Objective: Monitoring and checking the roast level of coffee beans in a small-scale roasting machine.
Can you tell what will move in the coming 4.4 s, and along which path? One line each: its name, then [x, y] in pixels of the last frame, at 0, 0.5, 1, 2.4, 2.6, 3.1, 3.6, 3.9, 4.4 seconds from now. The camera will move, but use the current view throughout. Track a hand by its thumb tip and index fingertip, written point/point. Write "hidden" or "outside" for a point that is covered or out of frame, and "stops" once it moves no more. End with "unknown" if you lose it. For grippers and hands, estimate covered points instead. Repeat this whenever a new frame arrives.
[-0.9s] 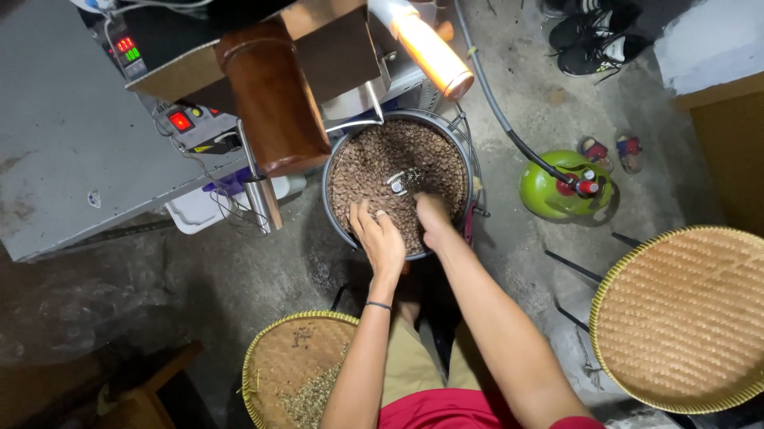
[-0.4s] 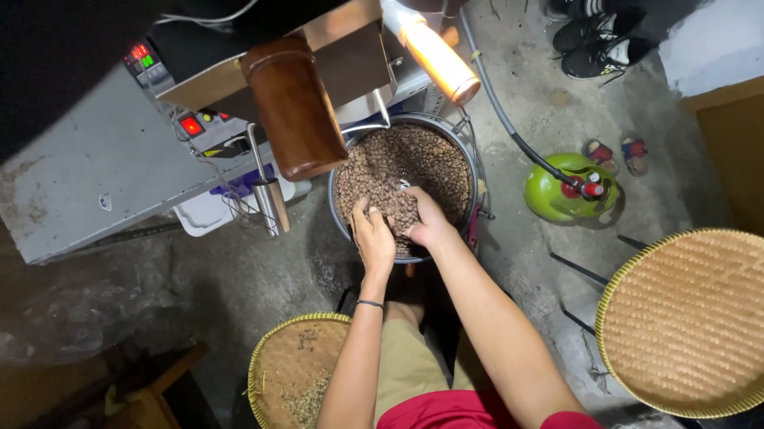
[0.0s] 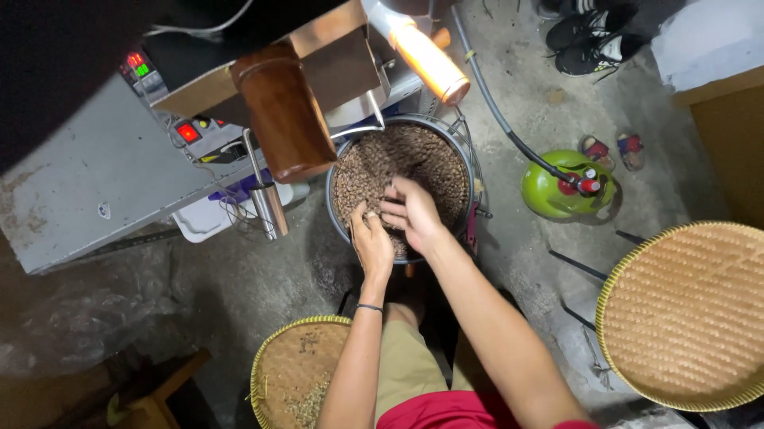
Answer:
handful of roasted coffee beans: [380, 214] [400, 224] [397, 211] hidden hidden hidden hidden hidden hidden
left hand: [370, 213]/[364, 201] [379, 219]/[373, 206] [368, 216]/[363, 202] [387, 219]/[391, 208] [392, 223]/[395, 216] [409, 246]/[409, 247] [426, 283]/[436, 280] [436, 293]/[443, 292] [425, 279]/[420, 274]
right hand: [397, 179]/[394, 179] [402, 202]/[405, 205] [401, 189]/[394, 192] [410, 209]/[396, 206] [412, 218]/[401, 216] [442, 226]/[444, 227] [464, 259]/[459, 260] [475, 247]/[474, 246] [468, 240]/[473, 239]

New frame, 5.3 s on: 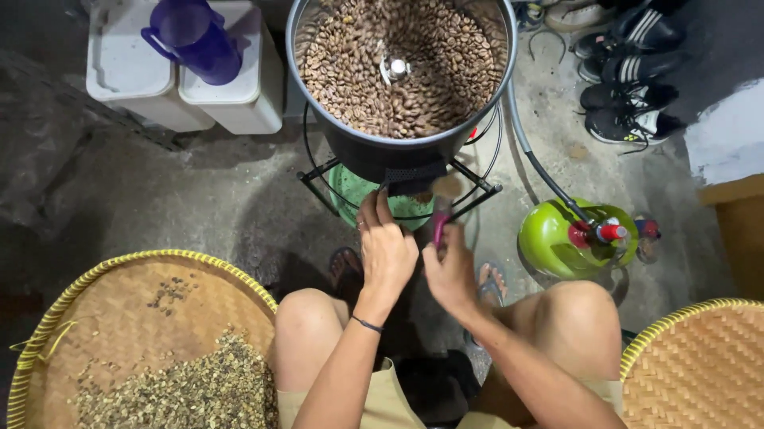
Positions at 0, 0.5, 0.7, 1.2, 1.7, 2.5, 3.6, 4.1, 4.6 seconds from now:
small brush with magenta handle: [442, 212] [420, 213] [417, 208] [441, 210] [436, 212] [430, 210] [489, 154] [483, 158] [501, 159]
left hand: [401, 231]/[383, 189] [402, 229]/[392, 216] [403, 230]/[395, 219] [407, 229]/[398, 215] [408, 235]/[398, 213] [403, 243]/[397, 209] [427, 235]/[407, 212] [465, 220]/[465, 204] [474, 213]/[476, 208]
right hand: [431, 246]/[436, 233] [432, 243]/[430, 225] [432, 238]/[426, 218] [449, 243]/[446, 214] [443, 243]/[437, 225] [438, 236]/[432, 220] [480, 187]/[493, 166] [477, 184]/[481, 187] [491, 201]/[491, 198]

